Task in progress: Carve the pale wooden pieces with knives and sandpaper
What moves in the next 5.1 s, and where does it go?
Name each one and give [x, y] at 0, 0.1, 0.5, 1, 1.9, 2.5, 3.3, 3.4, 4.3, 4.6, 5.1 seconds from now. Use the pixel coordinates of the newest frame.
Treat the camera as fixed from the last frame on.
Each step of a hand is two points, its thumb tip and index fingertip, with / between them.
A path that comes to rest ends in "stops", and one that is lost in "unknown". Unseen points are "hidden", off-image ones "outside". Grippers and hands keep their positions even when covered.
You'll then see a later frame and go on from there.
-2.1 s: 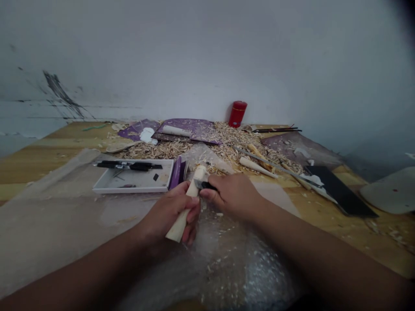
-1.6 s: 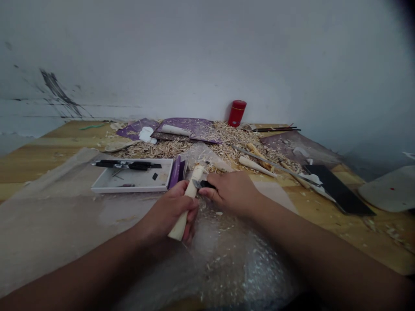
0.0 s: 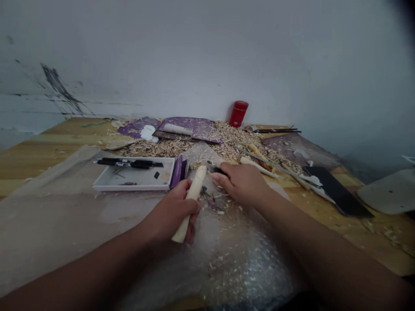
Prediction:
black-handled carving knife: [218, 170] [208, 183] [213, 175] [213, 173] [206, 187] [208, 188] [206, 188] [206, 188] [218, 170] [205, 191] [211, 175]
right hand: [215, 175]/[223, 175] [206, 188]/[214, 186] [210, 180]/[218, 179] [208, 179]/[216, 177] [205, 190]/[213, 186] [204, 193]/[214, 189] [202, 194]/[212, 190] [203, 194]/[213, 190] [213, 177]/[221, 177] [201, 197]/[211, 191] [208, 180]/[216, 178]

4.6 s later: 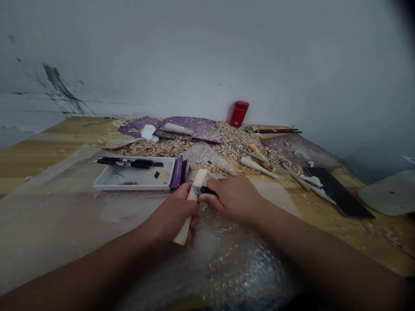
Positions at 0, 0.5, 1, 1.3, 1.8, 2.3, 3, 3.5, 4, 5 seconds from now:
pale wooden stick: [191, 205] [191, 203] [191, 203] [192, 205] [188, 204] [188, 208] [185, 201] [191, 215] [188, 202] [188, 202]
black-handled carving knife: [205, 190] [212, 175] [211, 172] [226, 163] [205, 191] [209, 182] [206, 188] [220, 168] [201, 200] [204, 193]
left hand: [202, 209]/[202, 198] [204, 207]/[203, 196] [205, 210]/[204, 200] [200, 204]/[205, 197] [201, 211]/[202, 201] [198, 216]/[200, 203] [197, 213]/[199, 203] [202, 227]/[203, 205] [199, 215]/[202, 196] [199, 216]/[201, 195]
right hand: [201, 197]/[211, 191] [208, 179]/[217, 177] [217, 170]/[225, 170] [223, 165]/[228, 167] [201, 197]/[210, 192] [202, 192]/[211, 188] [201, 197]/[209, 191] [214, 174]/[222, 176] [199, 205]/[206, 196] [200, 198]/[209, 192]

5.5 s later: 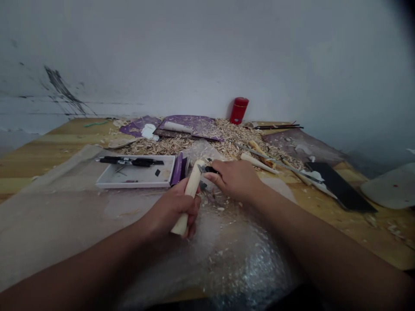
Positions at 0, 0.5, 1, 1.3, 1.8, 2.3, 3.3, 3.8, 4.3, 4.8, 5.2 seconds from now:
pale wooden stick: [189, 196] [188, 203] [188, 202] [187, 200] [189, 198] [195, 223] [201, 230] [191, 198] [188, 195] stops
black-handled carving knife: [209, 169] [228, 153] [212, 172] [210, 170] [212, 170] [228, 151] [239, 146] [215, 169] [204, 185] [203, 189] [207, 178]
left hand: [198, 211]/[200, 193] [196, 216]/[199, 197] [197, 214]/[200, 197] [199, 222]/[202, 202] [198, 209]/[202, 195] [201, 230]/[207, 206] [203, 231]/[208, 208] [195, 215]/[204, 189] [189, 214]/[201, 181] [190, 214]/[200, 190] [189, 215]/[200, 192]
right hand: [205, 176]/[214, 172] [228, 153]/[235, 156] [207, 179]/[215, 175] [216, 165]/[225, 164] [208, 176]/[217, 174] [225, 156]/[233, 159] [228, 153]/[236, 158] [211, 173]/[219, 174] [199, 193]/[203, 186] [199, 192]/[206, 184] [202, 186]/[212, 182]

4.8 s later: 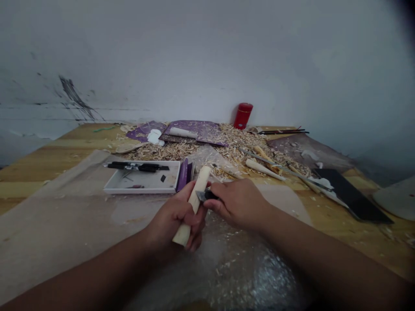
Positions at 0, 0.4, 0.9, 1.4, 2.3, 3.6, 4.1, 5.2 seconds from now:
pale wooden stick: [193, 205] [193, 204] [192, 200] [203, 196] [196, 189] [199, 194] [200, 193] [194, 187]
black-handled carving knife: [209, 195] [213, 184] [233, 160] [220, 175] [209, 190] [216, 179] [230, 161] [204, 197]
left hand: [197, 222]/[207, 197] [197, 223]/[207, 199] [198, 219]/[208, 194] [211, 216]/[219, 188] [201, 217]/[209, 189] [201, 226]/[208, 204] [202, 228]/[208, 204] [196, 218]/[205, 198]
right hand: [206, 199]/[211, 190] [208, 192]/[217, 188] [228, 164]/[233, 170] [216, 179]/[223, 179] [205, 201]/[212, 193] [213, 185]/[221, 181] [226, 165]/[233, 169] [203, 200]/[210, 191]

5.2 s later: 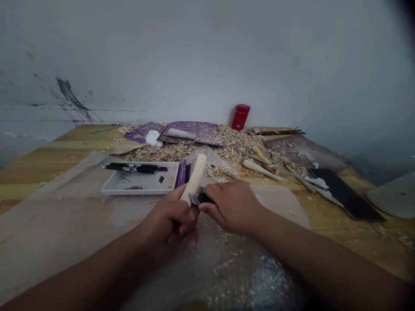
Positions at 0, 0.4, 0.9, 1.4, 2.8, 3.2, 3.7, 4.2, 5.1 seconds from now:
pale wooden stick: [192, 187] [193, 189] [197, 190] [196, 191] [209, 211] [199, 196] [200, 198] [199, 195] [200, 193]
black-handled carving knife: [202, 198] [206, 187] [224, 163] [210, 182] [248, 148] [219, 172] [220, 173] [217, 171] [217, 177]
left hand: [194, 218]/[202, 198] [196, 220]/[204, 200] [202, 226]/[205, 204] [200, 221]/[202, 203] [205, 239]/[212, 209] [201, 228]/[208, 208] [201, 232]/[206, 211] [204, 231]/[208, 209] [199, 226]/[207, 207]
right hand: [201, 200]/[208, 192] [201, 197]/[210, 191] [221, 167]/[227, 171] [208, 185]/[215, 181] [235, 155]/[241, 160] [216, 178]/[221, 177] [216, 179]/[222, 178] [217, 173]/[224, 171] [214, 183]/[219, 180]

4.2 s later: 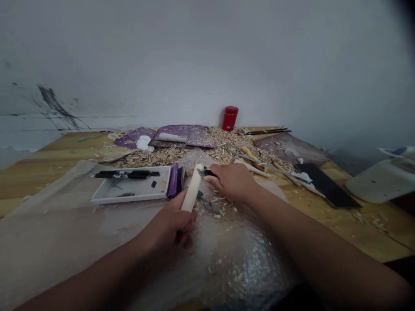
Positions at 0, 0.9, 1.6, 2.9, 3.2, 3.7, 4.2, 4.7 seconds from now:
black-handled carving knife: [208, 173] [208, 179] [208, 177] [210, 175] [211, 170] [228, 154] [204, 184] [231, 156]
left hand: [196, 232]/[200, 210] [191, 227]/[198, 208] [193, 228]/[198, 208] [190, 228]/[198, 208] [190, 224]/[197, 206] [198, 224]/[204, 208] [194, 211]/[195, 199] [197, 223]/[203, 205]
right hand: [208, 175]/[215, 173] [205, 184]/[210, 181] [205, 181]/[212, 180] [207, 178]/[214, 178] [207, 175]/[215, 174] [225, 157]/[230, 162] [202, 186]/[210, 185] [226, 156]/[232, 162]

